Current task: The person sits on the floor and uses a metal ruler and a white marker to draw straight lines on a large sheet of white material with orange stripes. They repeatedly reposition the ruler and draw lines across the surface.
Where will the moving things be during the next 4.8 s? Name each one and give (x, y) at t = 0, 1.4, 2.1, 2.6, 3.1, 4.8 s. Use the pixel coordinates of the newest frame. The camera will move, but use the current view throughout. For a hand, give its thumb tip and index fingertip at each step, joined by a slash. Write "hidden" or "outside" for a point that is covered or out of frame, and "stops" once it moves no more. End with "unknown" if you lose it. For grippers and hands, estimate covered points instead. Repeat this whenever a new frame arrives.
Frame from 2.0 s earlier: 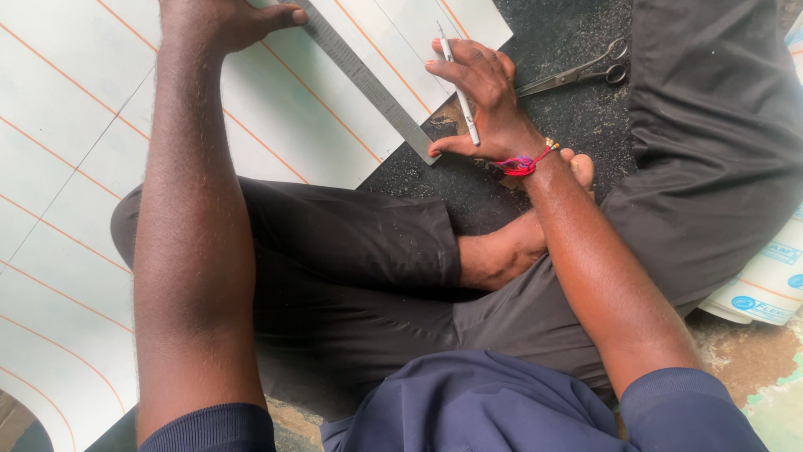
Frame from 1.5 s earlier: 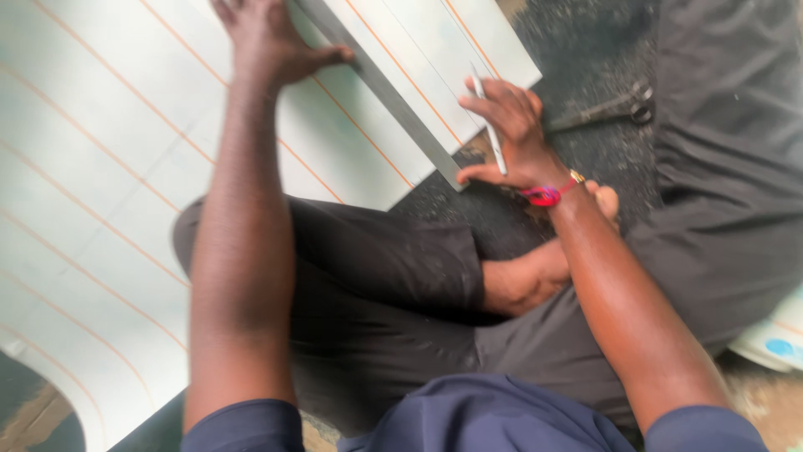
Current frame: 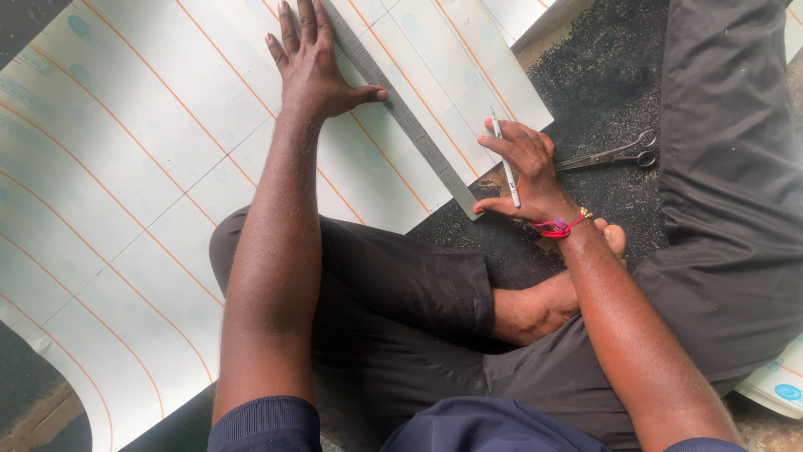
metal ruler: (345, 38) (364, 59) (357, 50) (363, 53) (395, 89) (387, 61)
white marker pen: (506, 161) (514, 161) (515, 165) (518, 168) (530, 162) (423, 54)
right hand: (470, 215)/(480, 141) (478, 214)/(490, 142) (480, 219)/(490, 147) (484, 221)/(495, 150) (494, 221)/(504, 145) (402, 53)/(394, 50)

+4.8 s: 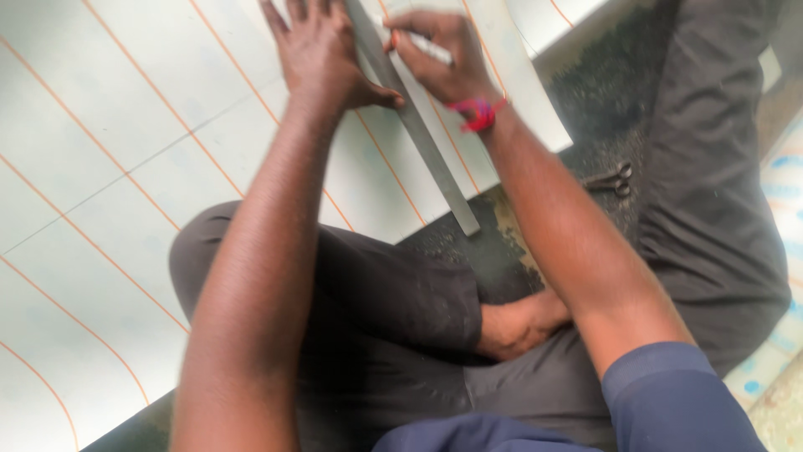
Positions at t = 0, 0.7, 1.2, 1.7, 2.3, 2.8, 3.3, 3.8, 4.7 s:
metal ruler: (369, 38) (376, 50) (389, 44) (351, 68) (348, 53) (369, 53) (367, 53) (360, 42) (362, 45)
white marker pen: (422, 44) (478, 138) (515, 200) (604, 168) (607, 154) (502, 196) stops
large white sheet with orange stripes: (169, 144) (169, 144) (169, 144) (198, 209) (201, 206) (206, 190) stops
left hand: (394, 109)/outside (399, 122)/outside (411, 116)/outside (387, 155)/(327, 23) (379, 138)/outside (380, 113)/(336, 1) (380, 107)/(340, 1) (382, 118)/outside (383, 119)/outside

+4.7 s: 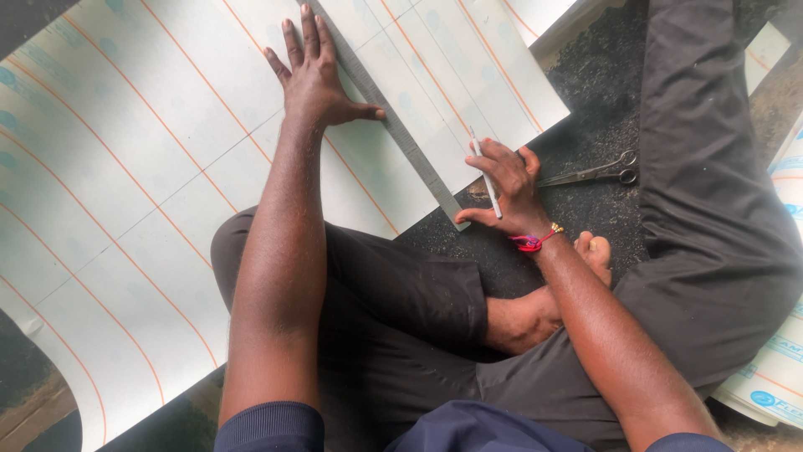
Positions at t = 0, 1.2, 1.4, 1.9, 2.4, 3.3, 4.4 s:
metal ruler: (346, 60) (359, 59) (357, 57) (353, 55) (363, 68) (360, 62) (380, 82)
white marker pen: (486, 173) (495, 180) (495, 180) (494, 177) (496, 172) (499, 171) (504, 171)
left hand: (379, 123)/(315, 18) (390, 126)/(329, 19) (390, 127)/(330, 20) (391, 127)/(328, 23) (387, 120)/(338, 33) (392, 120)/(331, 25) unknown
right hand: (454, 223)/(469, 162) (462, 222)/(477, 162) (464, 221)/(479, 162) (464, 222)/(478, 162) (464, 216)/(479, 157) (468, 217)/(481, 157) (471, 218)/(487, 157)

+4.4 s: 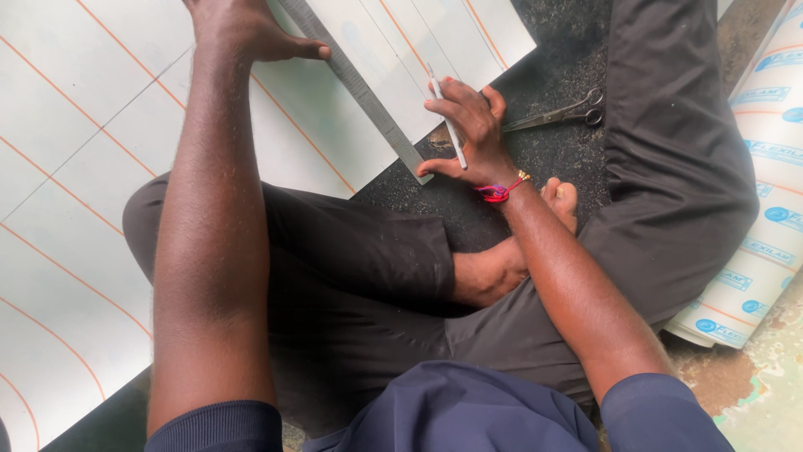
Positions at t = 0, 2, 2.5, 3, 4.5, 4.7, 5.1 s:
metal ruler: (296, 10) hidden (308, 6) (327, 1) (287, 12) outside outside
white marker pen: (448, 121) (384, 61) hidden hidden (565, 74) (477, 143) (444, 126)
large white sheet with orange stripes: (107, 126) (107, 126) (107, 126) (107, 126) (125, 126) (122, 101) (122, 101)
right hand: (414, 175)/(429, 105) (362, 55)/(355, 44) unknown

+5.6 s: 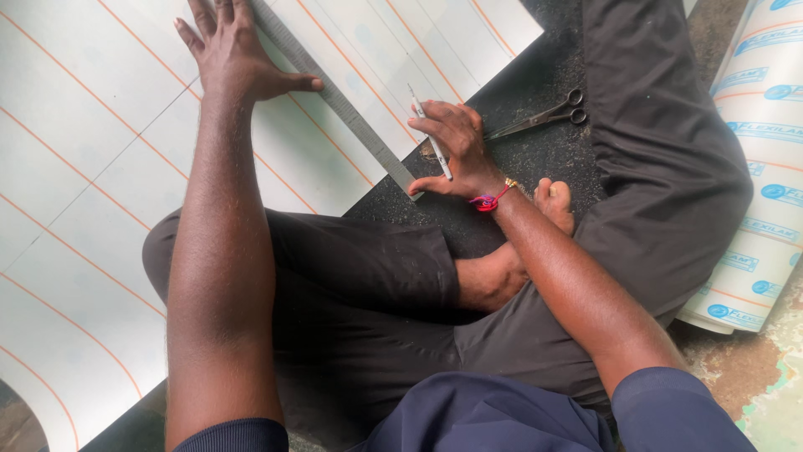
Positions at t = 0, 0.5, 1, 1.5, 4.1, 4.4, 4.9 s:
metal ruler: (272, 28) (267, 26) (265, 19) (267, 23) (285, 42) (288, 37) (288, 36)
left hand: (317, 91)/outside (316, 93)/outside (321, 96)/outside (323, 99)/outside (323, 95)/(257, 10) (332, 101)/outside (333, 103)/outside

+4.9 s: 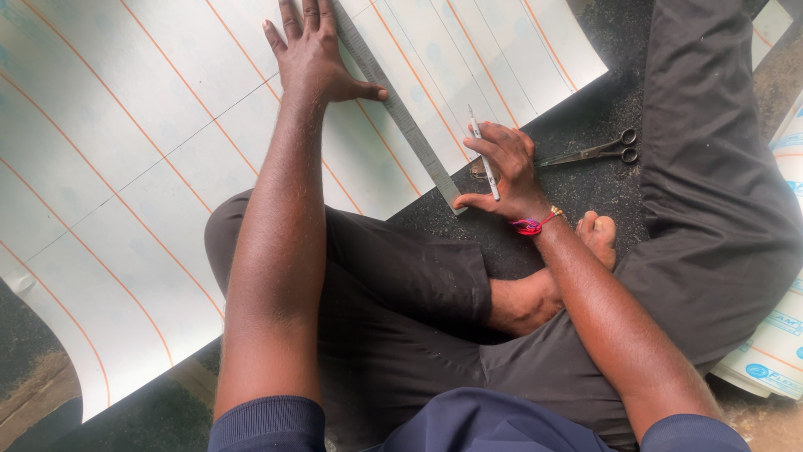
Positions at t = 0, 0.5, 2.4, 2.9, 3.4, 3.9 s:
metal ruler: (351, 38) (366, 64) (382, 65) (380, 71) (397, 59) (370, 58)
white marker pen: (486, 156) (487, 156) (423, 63) (423, 44) (423, 24) (554, 181)
left hand: (380, 105)/outside (385, 100)/(342, 51) (402, 107)/(357, 60) (406, 134)/(343, 18) (422, 124)/(364, 12) (410, 134)/(345, 17)
right hand: (452, 209)/(467, 142) (454, 207)/(470, 142) (398, 54)/(400, 51) unknown

